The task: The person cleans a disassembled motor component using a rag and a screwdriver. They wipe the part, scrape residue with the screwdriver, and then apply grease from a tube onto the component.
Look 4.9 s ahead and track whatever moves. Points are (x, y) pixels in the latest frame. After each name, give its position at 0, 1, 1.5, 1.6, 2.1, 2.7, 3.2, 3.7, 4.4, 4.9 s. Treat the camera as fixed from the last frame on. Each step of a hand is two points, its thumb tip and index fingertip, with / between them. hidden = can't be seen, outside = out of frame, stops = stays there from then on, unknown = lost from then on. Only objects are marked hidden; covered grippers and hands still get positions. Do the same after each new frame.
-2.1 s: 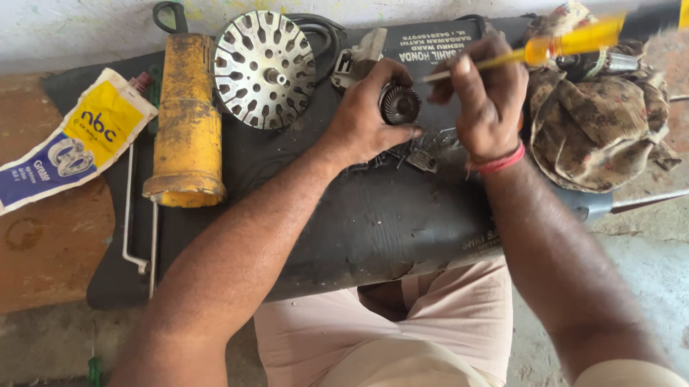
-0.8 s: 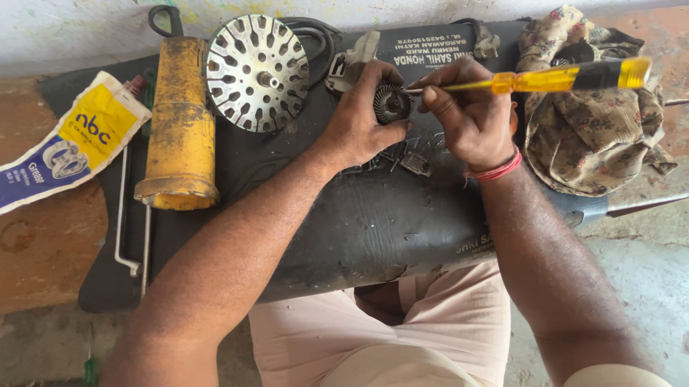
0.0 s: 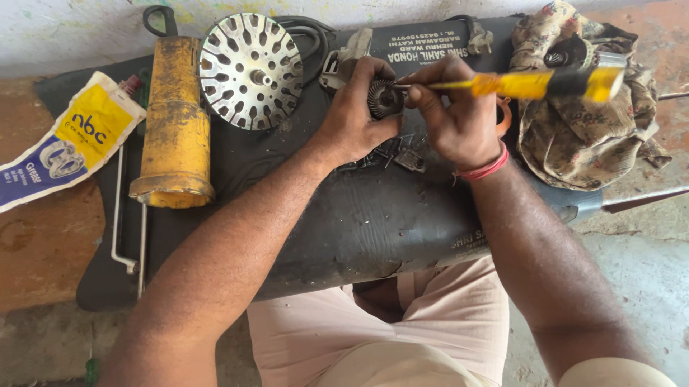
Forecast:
bevel gear assembly: (384, 98) (386, 100) (387, 100) (387, 99) (388, 98) (389, 106) (387, 104) (389, 103) (389, 101) (395, 107)
yellow screwdriver: (493, 84) (545, 47) (525, 96) (513, 148) (527, 277) (514, 159) (488, 149) (468, 157) (486, 145) (515, 60)
left hand: (400, 122)/(387, 77) (404, 124)/(389, 77) (405, 124)/(395, 80) (405, 122)/(395, 80) (405, 122)/(396, 79) (391, 133)/(405, 85) (411, 130)/(390, 84) (407, 122)/(390, 83) (403, 123)/(392, 78) (403, 129)/(399, 86)
right hand: (411, 87)/(418, 86) (455, 57)/(460, 61) (450, 67)/(456, 68) (466, 98)/(471, 94) (521, 213)/(526, 207) (455, 121)/(460, 110) (421, 121)/(426, 111) (411, 121)/(419, 115) (422, 116)/(427, 110) (435, 84)/(440, 92)

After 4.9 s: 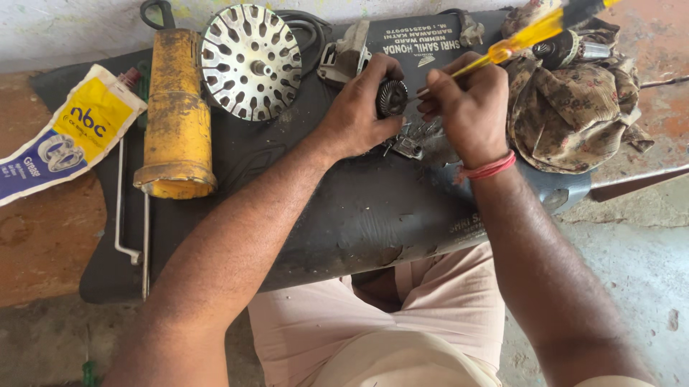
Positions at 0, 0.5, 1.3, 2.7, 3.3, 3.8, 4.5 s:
yellow screwdriver: (506, 48) (544, 125) (555, 242) (498, 112) (491, 120) (493, 124) (494, 118)
right hand: (431, 73)/(436, 82) (478, 97)/(474, 97) (503, 189)/(506, 186) (430, 103)/(428, 103) (424, 106)/(422, 102) (424, 107)/(422, 102) (421, 114)/(418, 105)

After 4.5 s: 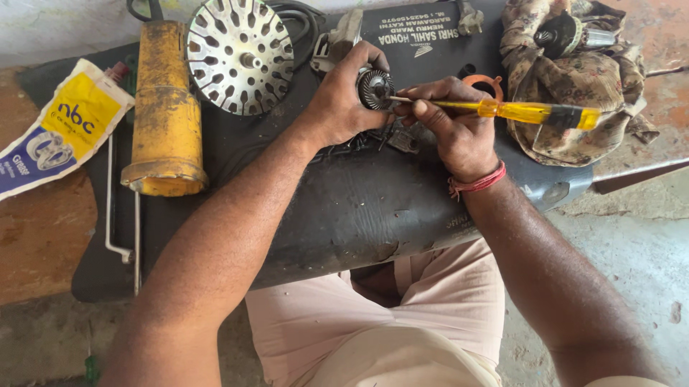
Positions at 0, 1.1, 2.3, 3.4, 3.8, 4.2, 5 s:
bevel gear assembly: (375, 89) (376, 92) (379, 89) (372, 71) (376, 75) (380, 81) (378, 75)
yellow screwdriver: (493, 109) (484, 120) (534, 196) (516, 97) (509, 99) (525, 71) (503, 75)
left hand: (393, 120)/(383, 69) (390, 119)/(386, 73) (404, 126)/(386, 66) (390, 97)/(383, 57) (394, 103)/(384, 58) (397, 109)/(392, 58) (401, 112)/(384, 46)
right hand: (417, 105)/(414, 96) (407, 108)/(405, 100) (514, 154)/(521, 155) (439, 76)/(438, 75) (432, 80)/(432, 78) (447, 70)/(441, 78) (434, 81)/(428, 80)

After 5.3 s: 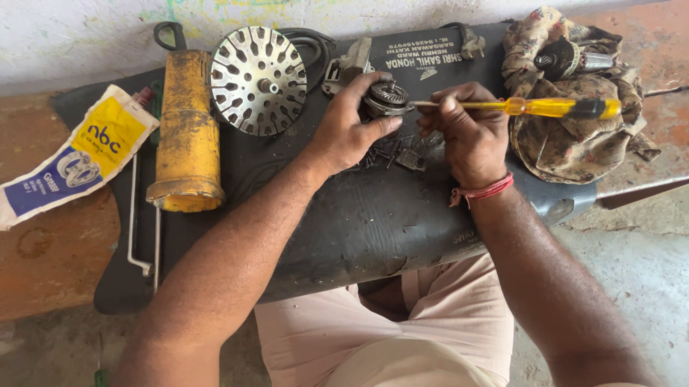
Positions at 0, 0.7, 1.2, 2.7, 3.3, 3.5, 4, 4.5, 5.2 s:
yellow screwdriver: (519, 106) (501, 124) (500, 123) (505, 120) (499, 114) stops
left hand: (399, 123)/(392, 79) (409, 131)/(377, 82) (391, 128)/(388, 82) (403, 131)/(390, 92) (401, 134)/(384, 79) (386, 127)/(391, 88) (405, 136)/(385, 96) (411, 139)/(376, 90) (408, 137)/(381, 90)
right hand: (444, 102)/(439, 101) (430, 111)/(424, 110) (426, 110)/(423, 107) (435, 108)/(429, 109) (436, 108)/(429, 109) (438, 105)/(430, 106) (436, 108)/(428, 108) (429, 111)/(427, 112) (436, 109)/(430, 109)

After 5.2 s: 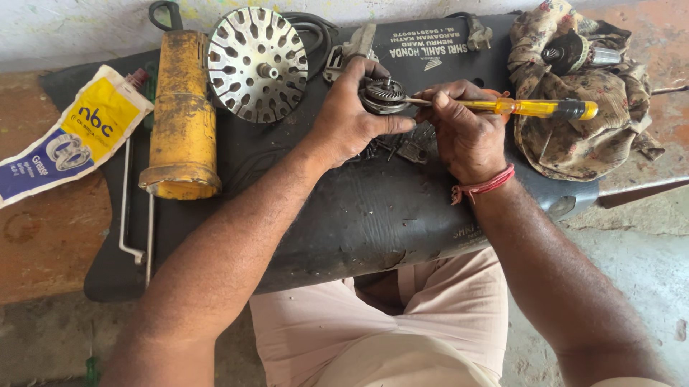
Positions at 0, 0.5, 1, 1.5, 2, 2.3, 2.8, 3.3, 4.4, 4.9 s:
bevel gear assembly: (384, 95) (381, 93) (376, 87) (381, 96) (382, 100) (384, 101) (381, 101) (383, 102) (385, 95) (369, 90)
yellow screwdriver: (507, 106) (505, 110) (592, 194) (556, 224) (600, 269) (522, 179) (506, 111) (497, 115) (495, 116) (652, 62)
left hand: (413, 127)/(386, 78) (413, 127)/(381, 68) (402, 119)/(377, 69) (405, 132)/(382, 73) (403, 135)/(384, 79) (402, 131)/(382, 80) (401, 131)/(381, 79) (404, 133)/(390, 82) (413, 124)/(383, 74) (398, 114)/(371, 66)
right hand: (443, 98)/(436, 98) (462, 111)/(453, 98) (525, 166)/(514, 151) (537, 177)/(543, 177) (527, 210)/(535, 209) (454, 157)/(463, 150) (435, 103)/(440, 107) (431, 115)/(434, 111) (462, 114)/(444, 110) (634, 63)/(599, 91)

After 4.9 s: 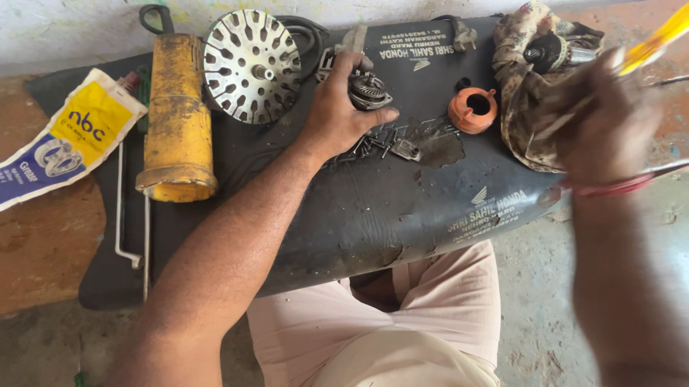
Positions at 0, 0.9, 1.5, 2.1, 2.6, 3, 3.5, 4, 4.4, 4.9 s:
bevel gear assembly: (368, 91) (369, 89) (369, 90) (371, 89) (373, 90) (368, 93) (367, 90) (375, 88) (384, 92) (382, 89)
yellow screwdriver: (624, 67) hidden hidden (634, 108) (634, 108) (634, 108) (634, 108) (634, 108) (634, 108) hidden
floral rag: (540, 99) (540, 99) (540, 99) (540, 99) (540, 99) (540, 99) (544, 99) (525, 95) (498, 88) (497, 77)
motor armature: (560, 54) (561, 54) (589, 28) (678, 59) (646, 54) (617, 61) (613, 58) (607, 55) (599, 51) (599, 51)
right hand: (609, 67)/(579, 92) (586, 50)/(597, 45) (573, 27)/(592, 32) (619, 34)/(637, 33) (618, 62)/(634, 53) (608, 61)/(620, 45) (539, 25)/(550, 13) unknown

